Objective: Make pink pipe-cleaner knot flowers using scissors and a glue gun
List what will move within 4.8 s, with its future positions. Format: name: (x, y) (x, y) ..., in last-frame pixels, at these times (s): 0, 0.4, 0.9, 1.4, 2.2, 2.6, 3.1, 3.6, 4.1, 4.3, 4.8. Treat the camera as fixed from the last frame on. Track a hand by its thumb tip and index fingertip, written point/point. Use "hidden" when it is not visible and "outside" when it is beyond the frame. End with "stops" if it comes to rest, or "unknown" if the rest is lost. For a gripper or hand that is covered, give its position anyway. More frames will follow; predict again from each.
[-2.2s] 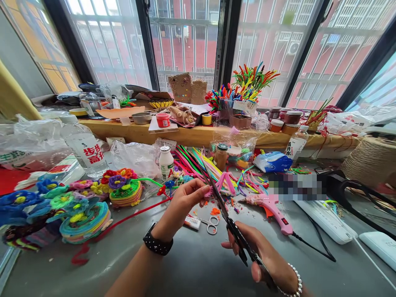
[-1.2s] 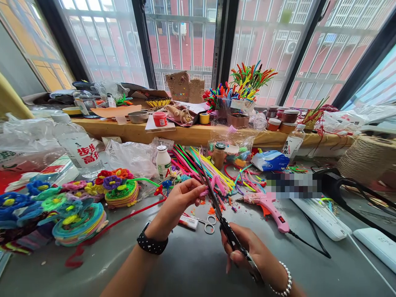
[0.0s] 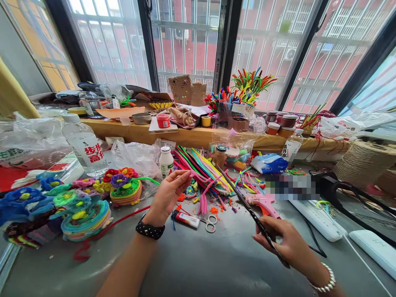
large black-handled scissors: (259, 224) (266, 236) stops
bunch of pink pipe cleaners: (204, 198) (204, 198) (204, 198) (204, 198) (204, 198) (205, 195) (203, 197) (217, 194) (222, 195) (228, 195) (221, 191)
small pink pipe-cleaner offcuts: (191, 175) (196, 177) (203, 182) (210, 191) (211, 193) (260, 182) hidden hidden hidden hidden hidden
left hand: (191, 175)/(188, 173) (195, 179)/(193, 176) (200, 183)/(199, 181) (209, 192)/(207, 191) (209, 190)/(208, 191) (209, 195)/(200, 197) (198, 200)/(199, 194) (212, 196)/(210, 193) (220, 198)/(220, 192) (222, 201)/(224, 207) (214, 188)/(217, 190)
right hand: (253, 238)/(260, 240) (278, 260)/(277, 252) (267, 235)/(268, 235) (206, 199)/(208, 183) (215, 193)/(214, 193) (263, 182)/(262, 184) (272, 179)/(270, 175) (221, 194)/(223, 190) (221, 194)/(220, 198) (221, 196)/(219, 198) (230, 188)/(226, 193)

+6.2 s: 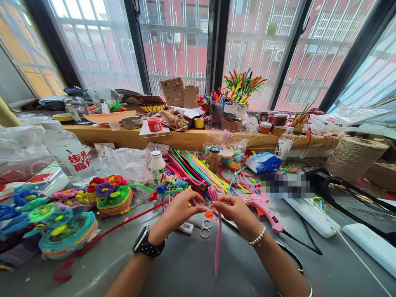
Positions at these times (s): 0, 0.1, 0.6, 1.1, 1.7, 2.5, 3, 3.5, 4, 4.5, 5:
bunch of pink pipe cleaners: (215, 200) (216, 200) (209, 203) (208, 201) (199, 192) (211, 203) (212, 201) (212, 199) (221, 192) (226, 190) (211, 203)
left hand: (205, 209)/(204, 204) (208, 209)/(208, 187) (220, 212)/(218, 203) (214, 201)/(215, 198) (204, 191)/(200, 195) (217, 204)/(210, 214) (212, 199)/(208, 208) (208, 193)/(206, 199) (206, 194)/(206, 199) (209, 197)/(209, 199) (206, 193)/(205, 200)
right hand: (212, 203)/(215, 210) (213, 202)/(214, 208) (213, 202)/(212, 209) (215, 200)/(214, 206) (218, 197)/(221, 205) (213, 212)/(210, 214) (210, 207)/(212, 216) (209, 207)/(211, 214) (220, 193)/(219, 201) (225, 190)/(225, 198) (210, 208)/(213, 216)

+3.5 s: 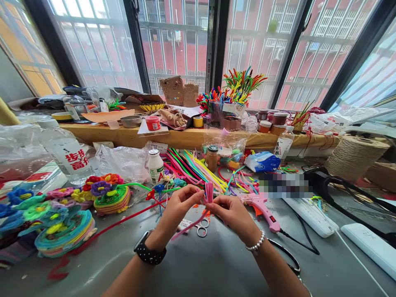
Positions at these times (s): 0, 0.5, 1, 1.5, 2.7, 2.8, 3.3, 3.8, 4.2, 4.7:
bunch of pink pipe cleaners: (209, 199) (217, 192) (222, 190) (207, 203) (211, 210) (211, 213) (213, 205) (212, 206) (210, 209) (210, 211)
left hand: (204, 192)/(202, 198) (203, 194)/(203, 199) (206, 197)/(206, 199) (202, 193)/(202, 200) (212, 216)/(211, 212) (212, 212)/(212, 210) (214, 212)/(213, 206) (214, 212)/(212, 202) (214, 216)/(211, 208) (214, 222)/(211, 215)
right hand: (206, 206)/(208, 214) (216, 193)/(216, 200) (222, 190)/(222, 198) (206, 207)/(209, 215) (210, 214)/(215, 222) (210, 217)/(213, 225) (212, 206)/(215, 214) (211, 209)/(214, 216) (209, 209)/(210, 217) (210, 207)/(211, 212)

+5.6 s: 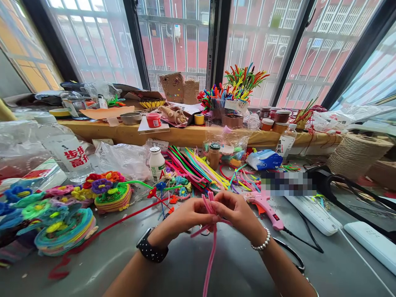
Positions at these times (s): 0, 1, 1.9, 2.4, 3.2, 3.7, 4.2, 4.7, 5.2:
bunch of pink pipe cleaners: (213, 214) (210, 212) (211, 211) (211, 210) (212, 208) (212, 206) stops
left hand: (220, 219)/(219, 221) (219, 218)/(218, 220) (217, 218)/(215, 219) (217, 211)/(210, 212) (217, 214)/(215, 210) (217, 213)/(214, 208) (216, 210)/(212, 208) (215, 212)/(214, 217) (214, 206)/(212, 211)
right hand: (211, 204)/(214, 209) (212, 208)/(215, 209) (213, 201)/(216, 208) (214, 196)/(217, 203) (214, 197)/(217, 204) (213, 197)/(215, 205) (216, 194)/(218, 200) (213, 199)/(217, 206) (215, 198)/(217, 206)

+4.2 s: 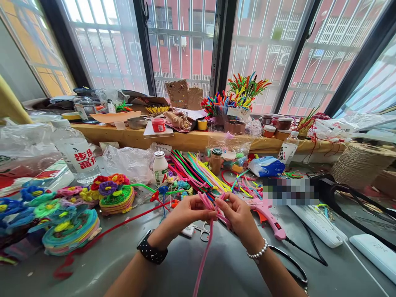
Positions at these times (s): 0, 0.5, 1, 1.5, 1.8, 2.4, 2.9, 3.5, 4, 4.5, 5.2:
bunch of pink pipe cleaners: (213, 210) (211, 212) (211, 209) (209, 205) (207, 204) (214, 208) (216, 209) (221, 203) (225, 198) stops
left hand: (217, 214)/(213, 212) (216, 216)/(214, 222) (215, 211)/(213, 216) (212, 203)/(210, 210) (211, 200)/(208, 207) (216, 202)/(213, 211) (216, 204)/(213, 209) (213, 200)/(214, 200) (216, 204)/(215, 208) (218, 206)/(214, 212) (215, 204)/(214, 209)
right hand: (217, 199)/(219, 204) (214, 203)/(218, 210) (216, 202)/(218, 211) (220, 206)/(221, 211) (214, 222)/(214, 231) (216, 212)/(217, 221) (213, 213)/(218, 221) (220, 201)/(221, 209) (226, 195)/(223, 200) (229, 193)/(226, 194) (227, 194)/(226, 199)

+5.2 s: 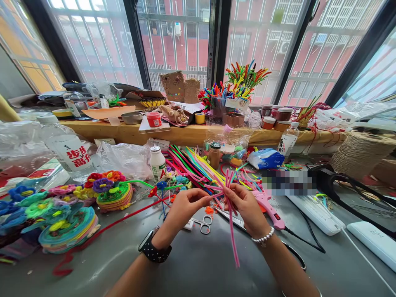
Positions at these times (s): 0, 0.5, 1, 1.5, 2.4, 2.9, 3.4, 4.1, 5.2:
bunch of pink pipe cleaners: (226, 191) (220, 196) (210, 205) (220, 193) (212, 201) (213, 208) (216, 204) (212, 200) (213, 202)
left hand: (213, 199)/(213, 203) (207, 190)/(208, 194) (206, 191)/(205, 195) (212, 198)/(211, 203) (213, 197)/(207, 203) (215, 201)/(209, 210) (219, 206)/(222, 210) (217, 199)/(219, 207) (217, 201)/(211, 205)
right hand: (225, 188)/(224, 193) (220, 192)/(219, 198) (209, 205)/(210, 211) (221, 191)/(221, 196) (210, 202)/(211, 208) (218, 195)/(219, 201) (222, 191)/(223, 198) (225, 191)/(227, 197) (229, 187)/(233, 197)

